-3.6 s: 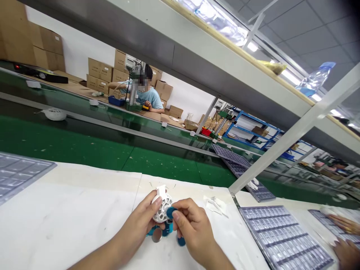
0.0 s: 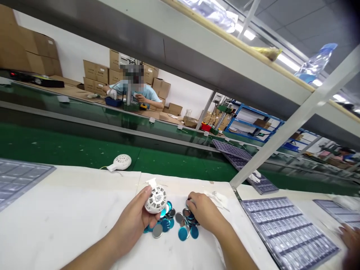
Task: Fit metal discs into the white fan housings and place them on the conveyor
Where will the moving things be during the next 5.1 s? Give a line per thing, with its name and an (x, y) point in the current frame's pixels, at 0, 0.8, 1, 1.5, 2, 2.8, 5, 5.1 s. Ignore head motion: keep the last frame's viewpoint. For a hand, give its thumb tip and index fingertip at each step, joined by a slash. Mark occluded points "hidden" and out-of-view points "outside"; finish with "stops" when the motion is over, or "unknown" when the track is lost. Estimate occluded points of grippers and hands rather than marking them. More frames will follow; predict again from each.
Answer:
white fan housing: (156, 200) (157, 206) (160, 208) (159, 209) (160, 209) (179, 224) (150, 149) (150, 149)
white fan housing: hidden hidden hidden hidden hidden (276, 204) (166, 204) (160, 200)
blue metal disc: hidden (176, 214) (170, 217) (166, 215) (166, 213) (175, 244) (148, 149) (148, 149)
left hand: (152, 186)/(159, 200) (158, 193)/(163, 201) (162, 197)/(164, 199) (165, 198)/(167, 205) (172, 214)/(172, 202) (171, 254)/(182, 212) (163, 194)/(173, 194) (159, 191)/(168, 190)
right hand: (191, 201)/(187, 204) (179, 209)/(176, 213) (174, 217)/(171, 216) (172, 216)/(167, 217) (173, 211)/(170, 197) outside/(171, 199) (169, 213)/(183, 178) (175, 197)/(177, 180)

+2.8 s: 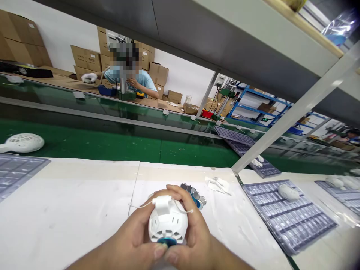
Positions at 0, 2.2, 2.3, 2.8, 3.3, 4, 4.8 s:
white fan housing: (168, 224) (143, 136) stops
white fan housing: (289, 193) (168, 194) (160, 191) (153, 190) (156, 193) (159, 198) (159, 198)
blue metal disc: (167, 241) (141, 137) (141, 137) hidden hidden hidden hidden
blue metal disc: hidden hidden hidden (183, 184) (185, 188) (169, 202) (155, 200)
left hand: (166, 247)/(179, 201) (160, 183)/(172, 182) (156, 180)/(165, 179) (149, 177)/(156, 185) (155, 182)/(162, 180) (163, 191)/(167, 187) (161, 188)/(164, 185)
right hand: (165, 269)/(169, 188) (168, 202)/(182, 166) (173, 186)/(175, 168) (184, 183)/(183, 186) (186, 185)/(180, 190) (172, 203)/(166, 200) (172, 199)/(163, 183)

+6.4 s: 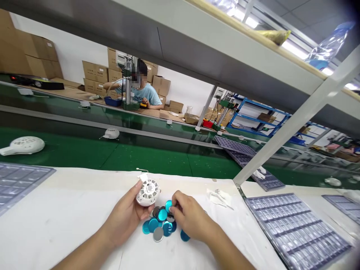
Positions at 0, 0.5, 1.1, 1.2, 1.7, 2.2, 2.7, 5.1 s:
white fan housing: (148, 193) (154, 198) (159, 208) (159, 208) (166, 221) (165, 223) (161, 218) (131, 135)
blue metal disc: (169, 205) (172, 210) (167, 213) (167, 213) (166, 233) (166, 247) (165, 233) (148, 152)
pile of blue and silver discs: (162, 223) (162, 223) (162, 223) (162, 223) (162, 223) (162, 223) (162, 223) (171, 221)
left hand: (145, 181)/(155, 187) (153, 188)/(160, 184) (163, 199)/(168, 193) (163, 200)/(167, 192) (165, 229)/(172, 216) (163, 238)/(176, 210) (167, 221)/(173, 211) (163, 210)/(163, 191)
right hand: (176, 208)/(172, 207) (176, 205)/(176, 213) (170, 211)/(170, 212) (170, 211)/(170, 212) (171, 236)/(161, 203) (174, 250)/(162, 198) (171, 236)/(165, 199) (189, 192)/(183, 191)

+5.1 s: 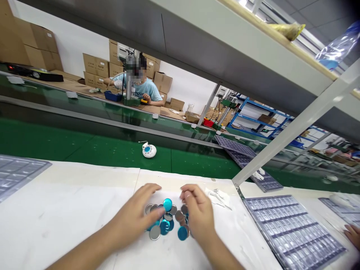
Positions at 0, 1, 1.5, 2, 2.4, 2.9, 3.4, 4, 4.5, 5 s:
white fan housing: hidden hidden (297, 209) (301, 207) (219, 198) (142, 190) (130, 184) (156, 202) (158, 215) (157, 217)
blue metal disc: hidden hidden hidden hidden hidden hidden hidden (164, 209) (162, 220) (158, 218)
pile of blue and silver discs: (168, 220) (165, 213) (169, 216) stops
left hand: (161, 209)/(161, 189) (169, 234)/(168, 190) (170, 248)/(176, 204) (173, 229)/(181, 204) (164, 206)/(173, 204) (142, 181)/(152, 181) (132, 175)/(144, 173) (156, 198)/(161, 185) (159, 211)/(164, 190) (162, 208)/(161, 186)
right hand: (188, 192)/(182, 190) (158, 223)/(157, 199) (220, 184)/(216, 183) (298, 199)/(305, 201) (214, 204)/(229, 179) (175, 201)/(174, 188) (154, 231)/(152, 230) (168, 209)/(164, 208) (165, 216)/(164, 196) (168, 213)/(157, 191)

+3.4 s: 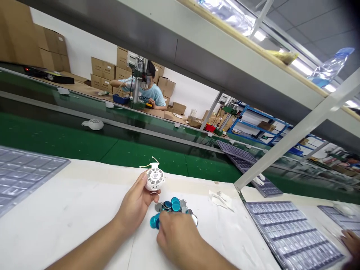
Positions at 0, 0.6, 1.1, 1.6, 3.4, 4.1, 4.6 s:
white fan housing: (154, 178) (176, 195) (183, 202) (181, 204) (147, 139) stops
white fan housing: hidden hidden hidden hidden (242, 189) (149, 185) (156, 194)
blue metal disc: hidden (177, 204) (177, 213) (173, 212) hidden hidden hidden
left hand: (148, 173)/(157, 172) (170, 194)/(172, 184) (174, 205)/(175, 188) (177, 202)/(172, 185) (164, 184)/(167, 191) (145, 169)/(154, 176) (159, 179)/(162, 188)
right hand: (165, 226)/(163, 226) (181, 205)/(177, 204) (181, 209)/(176, 193) (184, 206)/(170, 188) (245, 190)/(257, 184) (159, 229)/(157, 218) (168, 227)/(165, 231)

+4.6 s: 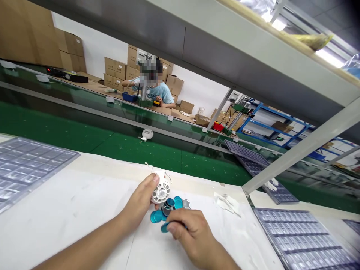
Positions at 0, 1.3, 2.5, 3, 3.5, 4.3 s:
white fan housing: (160, 191) (171, 207) (148, 168) (149, 156) stops
white fan housing: hidden hidden hidden (313, 223) (261, 207) (153, 174)
blue metal disc: (166, 227) (176, 212) hidden hidden hidden hidden
left hand: (160, 176)/(164, 186) (177, 204)/(182, 194) (150, 171)/(157, 170) unknown
right hand: (167, 227)/(165, 231) (181, 208)/(175, 192) (267, 197)/(269, 192) (308, 214)/(320, 218) unknown

